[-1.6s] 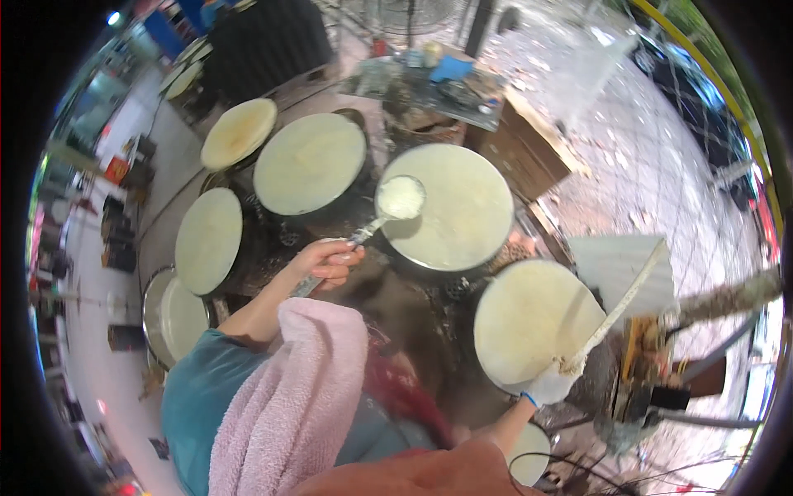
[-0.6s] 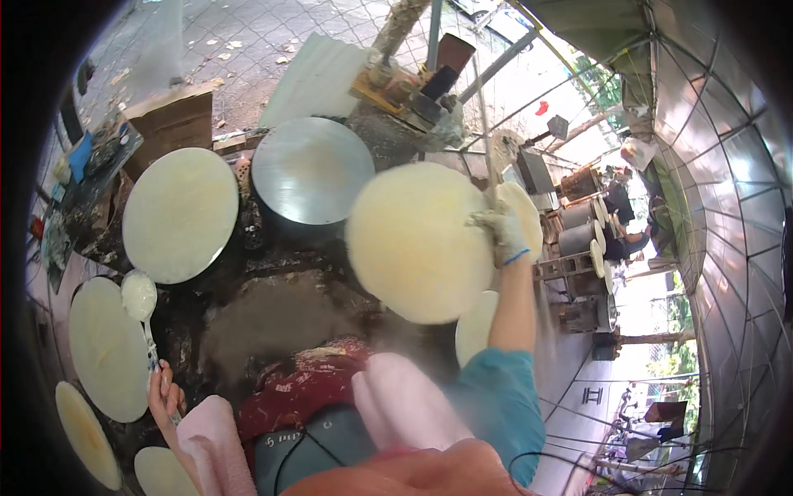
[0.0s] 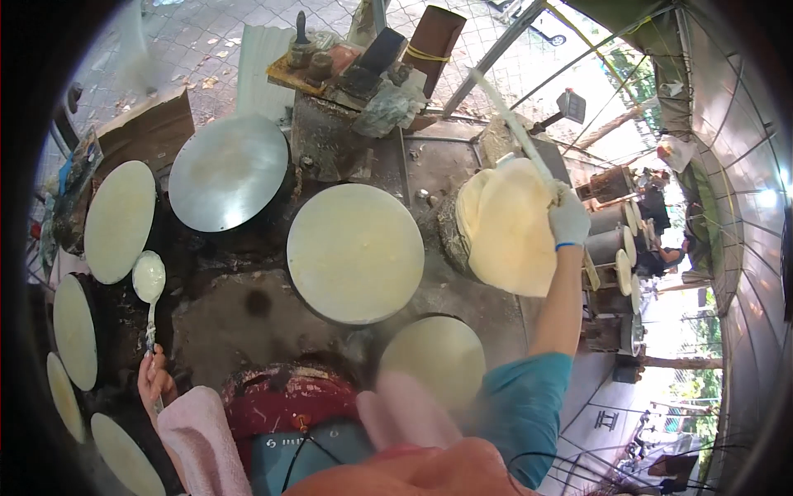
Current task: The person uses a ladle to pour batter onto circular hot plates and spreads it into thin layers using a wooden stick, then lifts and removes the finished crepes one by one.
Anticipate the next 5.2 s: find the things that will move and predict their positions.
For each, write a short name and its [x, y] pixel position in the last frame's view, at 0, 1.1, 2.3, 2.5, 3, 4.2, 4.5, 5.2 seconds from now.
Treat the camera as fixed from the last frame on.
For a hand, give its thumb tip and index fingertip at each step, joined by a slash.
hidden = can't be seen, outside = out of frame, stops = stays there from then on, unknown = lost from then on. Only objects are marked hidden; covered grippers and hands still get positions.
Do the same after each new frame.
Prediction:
metal ladle: [151, 310] [148, 351] outside outside outside [153, 352] [191, 189] [179, 131]
flat wooden spreading stick: [527, 146] [462, 212] [211, 457] [237, 474] outside [266, 284] [292, 213] [257, 168]
thin round crepe: [514, 228] [498, 220] stops
left hand: [144, 358]/[154, 353] [150, 400]/[158, 394] outside outside outside [155, 377]/[165, 383] [189, 207]/[194, 219] [172, 166]/[174, 163]
right hand: [555, 202]/[556, 184] [487, 241]/[487, 228] [248, 463]/[226, 453] [262, 471]/[250, 462] outside/[270, 492] [292, 351]/[297, 332] [295, 276]/[308, 260] [252, 211]/[261, 209]

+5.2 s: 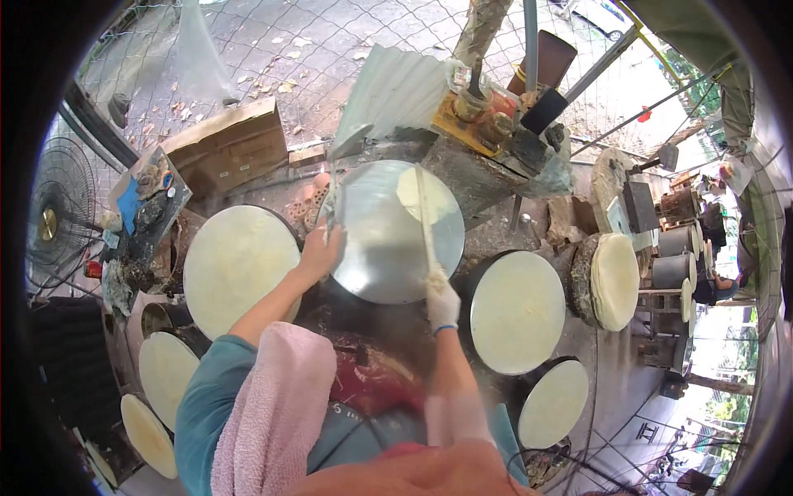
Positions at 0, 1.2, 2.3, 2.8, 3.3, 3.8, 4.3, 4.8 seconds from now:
metal ladle: [335, 186] [268, 289] [308, 247] [328, 314] [249, 297] [262, 302] [287, 305] [280, 318]
flat wooden spreading stick: [428, 229] [390, 226] [382, 224] [409, 262] [386, 268] [412, 255] [427, 260] [435, 192]
left hand: [335, 232]/[332, 225] [286, 328]/[287, 338] [300, 280]/[295, 281] [316, 338]/[311, 337] [254, 338]/[253, 332] [273, 348]/[270, 345] [299, 353]/[298, 351] [298, 366]/[297, 364]
right hand: [430, 279]/[434, 273] [436, 257]/[430, 249] [435, 242]/[428, 235] [418, 313]/[409, 306] [373, 300]/[372, 305] [413, 304]/[412, 311] [432, 304]/[435, 300] [449, 226]/[465, 218]

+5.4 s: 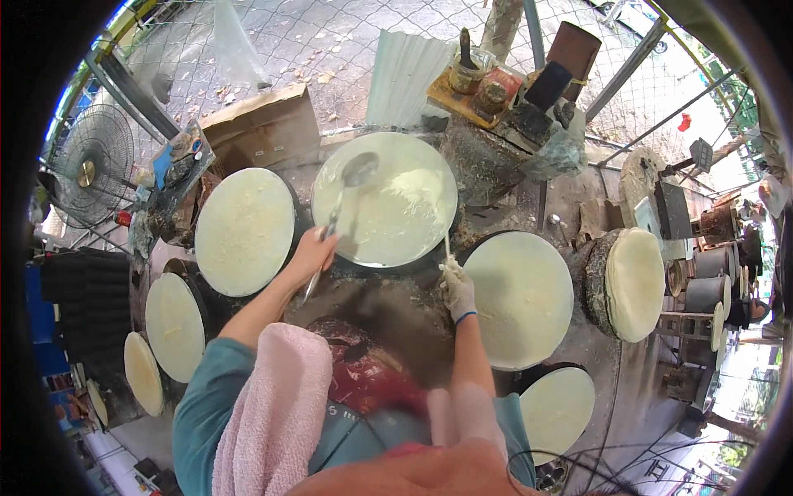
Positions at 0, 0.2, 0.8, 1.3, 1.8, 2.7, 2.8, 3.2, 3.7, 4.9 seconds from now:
metal ladle: [337, 208] [369, 176] [354, 219] [311, 189] [409, 334] [403, 295] [407, 281] [413, 254] [414, 251] [370, 304]
flat wooden spreading stick: [446, 229] [414, 230] [375, 236] [404, 236] [502, 408] [573, 314] [579, 307] [597, 311] [588, 344] [435, 275]
left hand: [339, 235]/[332, 244] [371, 196]/[365, 203] [363, 233]/[360, 233] [304, 194]/[309, 206] [372, 334]/[383, 349] [372, 311]/[381, 325] [374, 298]/[384, 311] [380, 267]/[390, 280] [383, 265]/[395, 278] [347, 332]/[362, 339]
right hand: [443, 268]/[441, 264] [434, 284]/[431, 280] [378, 279]/[379, 274] [389, 297]/[394, 289] [463, 442]/[482, 441] [543, 341]/[560, 339] [544, 340]/[559, 336] [555, 329]/[568, 322] [555, 343]/[564, 340] [448, 317]/[474, 287]

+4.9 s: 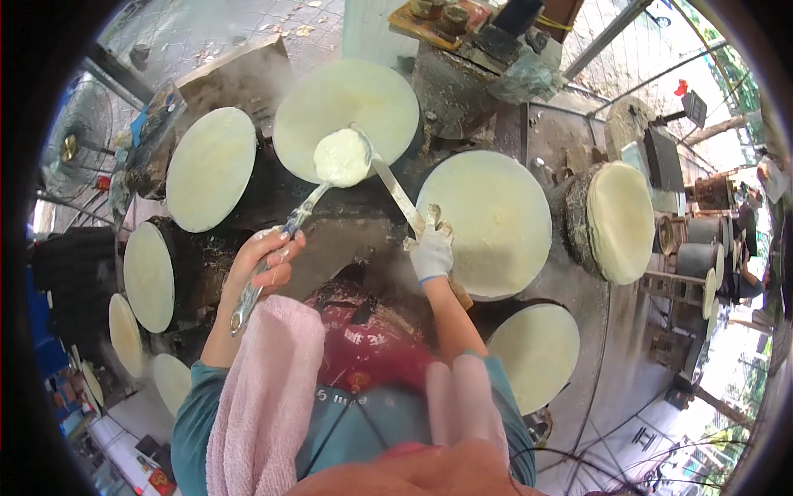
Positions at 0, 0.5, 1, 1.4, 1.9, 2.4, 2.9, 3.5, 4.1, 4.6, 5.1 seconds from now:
metal ladle: [310, 202] [283, 214] [293, 186] [311, 185] [346, 213] [270, 333] [253, 480] [278, 443] [295, 485] outside [271, 420]
flat wooden spreading stick: [399, 195] [505, 145] [626, 125] [708, 151] [670, 285] [538, 314] [274, 331] [280, 408] [320, 452] [289, 382] [415, 351]
thin round crepe: [484, 224] [509, 222] [586, 213] [630, 197] [635, 228] [620, 222] stops
left hand: [285, 233]/[300, 241] [263, 244]/[278, 253] [271, 213]/[283, 224] [289, 211]/[302, 220] [301, 260]/[324, 260] [262, 368]/[278, 370] [267, 483]/[272, 481] [286, 448]/[294, 451] [296, 487]/[298, 484] outside [271, 429]/[283, 435]
right hand: [414, 240]/[441, 207] [521, 223]/[528, 204] [637, 217]/[645, 201] [690, 177]/[694, 169] [633, 265]/[637, 267] [622, 266]/[628, 266] [334, 382]/[326, 364] [322, 429]/[309, 411] [356, 449]/[353, 441] [350, 409]/[343, 394] [427, 403]/[432, 389]

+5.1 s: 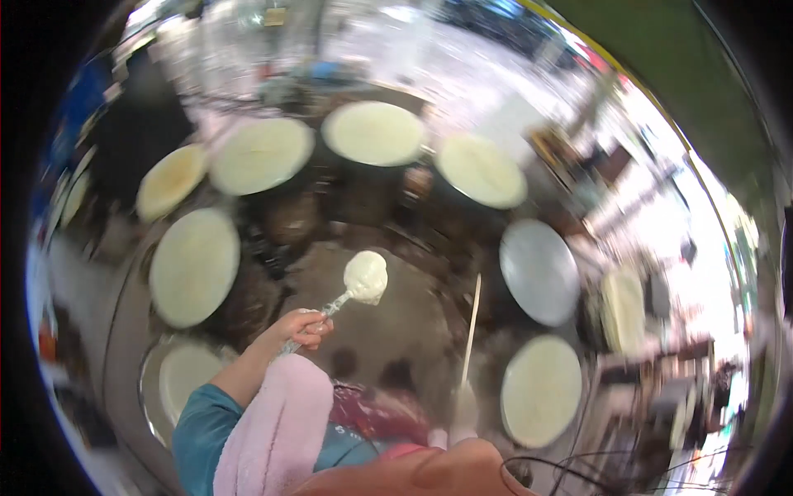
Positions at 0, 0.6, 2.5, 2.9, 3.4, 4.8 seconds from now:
metal ladle: [337, 303] [565, 279] [503, 215] [499, 213] [509, 225] [491, 205]
flat wooden spreading stick: [471, 335] [569, 320] [556, 288] [550, 278] [534, 268] [544, 298]
left hand: [324, 315]/[332, 328] [560, 286]/[554, 294] [488, 228]/[481, 228] [488, 226]/[482, 223] [492, 228]/[487, 223] [470, 217]/[467, 219]
right hand: [458, 391]/[464, 382] [535, 352]/[540, 352] [548, 316]/[545, 313] [553, 307]/[550, 304] [547, 309]/[543, 305] [514, 315]/[509, 323]

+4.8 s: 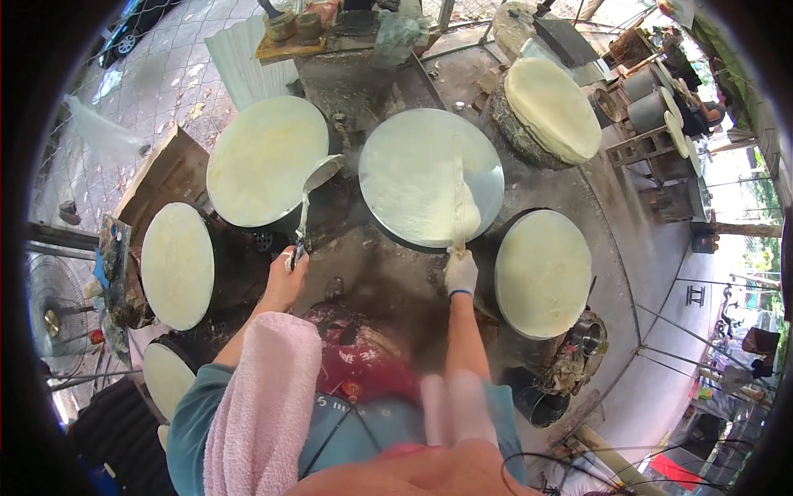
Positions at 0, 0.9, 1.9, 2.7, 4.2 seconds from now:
metal ladle: [305, 211] [343, 223] [445, 156] [399, 144] [474, 195]
flat wooden spreading stick: [460, 196] [482, 156] [481, 228] [435, 201] [657, 214]
thin round crepe: [543, 273] [543, 273] [543, 273] [543, 273] [579, 260]
left hand: [306, 256]/[306, 259] [340, 272]/[339, 276] [444, 170]/[439, 177] [368, 155]/[375, 169] [451, 205]/[460, 222]
right hand: [449, 250]/[451, 257] [489, 198]/[501, 198] [467, 279]/[466, 271] [429, 266]/[432, 258] [619, 272]/[627, 257]

